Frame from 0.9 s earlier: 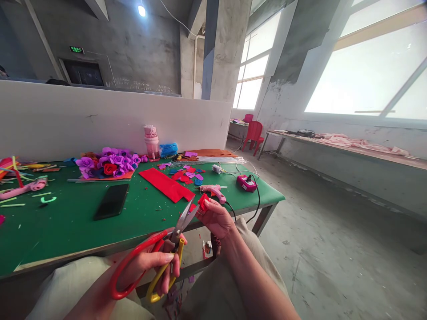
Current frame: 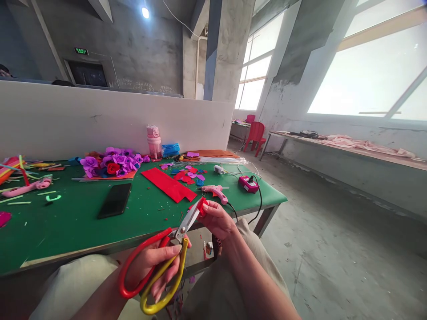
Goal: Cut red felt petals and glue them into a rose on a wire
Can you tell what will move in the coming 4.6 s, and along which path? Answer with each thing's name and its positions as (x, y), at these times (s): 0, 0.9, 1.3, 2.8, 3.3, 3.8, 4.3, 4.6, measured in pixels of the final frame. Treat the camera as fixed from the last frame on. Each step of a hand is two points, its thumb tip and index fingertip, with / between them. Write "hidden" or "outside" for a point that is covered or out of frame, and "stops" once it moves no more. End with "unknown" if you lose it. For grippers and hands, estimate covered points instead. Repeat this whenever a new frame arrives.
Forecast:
scissors with red and yellow handles: (171, 245) (164, 239) (167, 244) (168, 244) (169, 244) (168, 244) (144, 236) (143, 240)
small folded red felt petal piece: (202, 206) (205, 203) (207, 202) (207, 202) (207, 202) (207, 202) (177, 226) (169, 234)
left hand: (180, 246)/(191, 247) (173, 246)/(185, 234) (174, 252)/(184, 248) (175, 252)/(187, 245) (175, 253)/(187, 245) (176, 252)/(189, 246) (165, 232)/(159, 218) (163, 235)/(157, 221)
right hand: (203, 206)/(206, 211) (207, 202)/(209, 207) (209, 202)/(212, 207) (209, 201)/(211, 204) (209, 202)/(212, 204) (210, 202)/(211, 204) (179, 223)/(180, 223) (170, 232)/(171, 233)

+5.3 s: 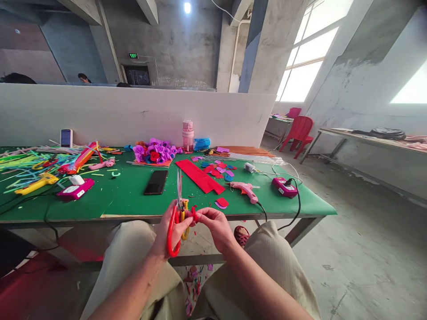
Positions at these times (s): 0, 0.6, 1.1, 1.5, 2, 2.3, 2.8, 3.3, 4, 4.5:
scissors with red and yellow handles: (179, 214) (176, 213) (175, 213) (174, 212) (174, 214) (171, 211) (185, 220) (184, 215) (180, 212) (179, 213)
small folded red felt petal piece: (195, 213) (193, 213) (193, 212) (191, 213) (190, 214) (187, 211) (198, 231) (200, 215) (213, 206) (197, 214)
left hand: (195, 215)/(188, 203) (192, 213)/(185, 202) (191, 213)/(184, 201) (190, 212)/(184, 200) (189, 210)/(185, 202) (185, 209)/(180, 198) (198, 228)/(199, 212) (200, 220)/(192, 205) (192, 214)/(187, 206) (192, 214)/(186, 202)
right hand: (197, 214)/(197, 217) (194, 220)/(194, 216) (194, 221)/(193, 216) (197, 220)/(192, 214) (192, 221)/(187, 216) (194, 216)/(189, 209) (199, 233)/(199, 226) (202, 217)/(205, 216) (213, 204)/(213, 208) (205, 209)/(202, 213)

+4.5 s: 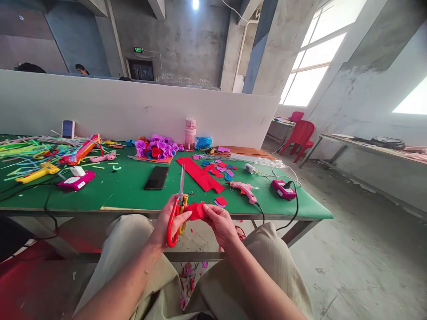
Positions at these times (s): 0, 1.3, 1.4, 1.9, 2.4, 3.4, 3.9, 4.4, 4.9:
scissors with red and yellow handles: (179, 208) (179, 208) (179, 208) (176, 209) (184, 222) (186, 235) stops
small folded red felt petal piece: (196, 211) (197, 216) (197, 216) (210, 207) (218, 203) (226, 200) (226, 202) (225, 202) (222, 204)
left hand: (192, 210)/(186, 199) (192, 211)/(188, 198) (192, 211)/(188, 198) (187, 210)/(185, 199) (192, 227)/(201, 211) (195, 242)/(204, 234) (195, 241)/(204, 234) (196, 242)/(205, 236) (198, 242)/(208, 235)
right hand: (205, 206)/(202, 210) (197, 215)/(197, 218) (197, 216)/(197, 219) (210, 206)/(210, 208) (221, 201)/(220, 203) (232, 199)/(228, 202) (233, 200)/(228, 204) (231, 200)/(227, 204) (228, 204)/(223, 208)

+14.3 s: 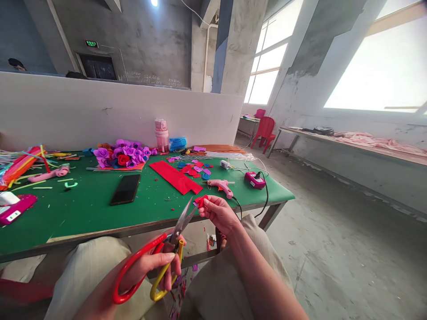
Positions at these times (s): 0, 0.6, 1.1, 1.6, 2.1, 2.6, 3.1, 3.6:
scissors with red and yellow handles: (165, 245) (165, 246) (166, 247) (167, 247) (167, 248) (160, 243) (162, 255) (147, 226)
small folded red felt petal piece: (199, 202) (200, 203) (200, 205) (200, 205) (199, 209) (204, 206) (203, 206) (191, 212)
left hand: (177, 252)/(187, 239) (177, 253)/(187, 240) (176, 255)/(188, 243) (176, 256)/(188, 243) (178, 254)/(187, 244) (169, 249)/(180, 238) (175, 256)/(186, 247) (163, 224)/(162, 210)
right hand: (205, 200)/(202, 204) (205, 202)/(202, 206) (204, 205)/(202, 211) (203, 206)/(202, 211) (200, 213)/(198, 217) (206, 204)/(204, 209) (207, 203)/(205, 208) (189, 217)/(189, 216)

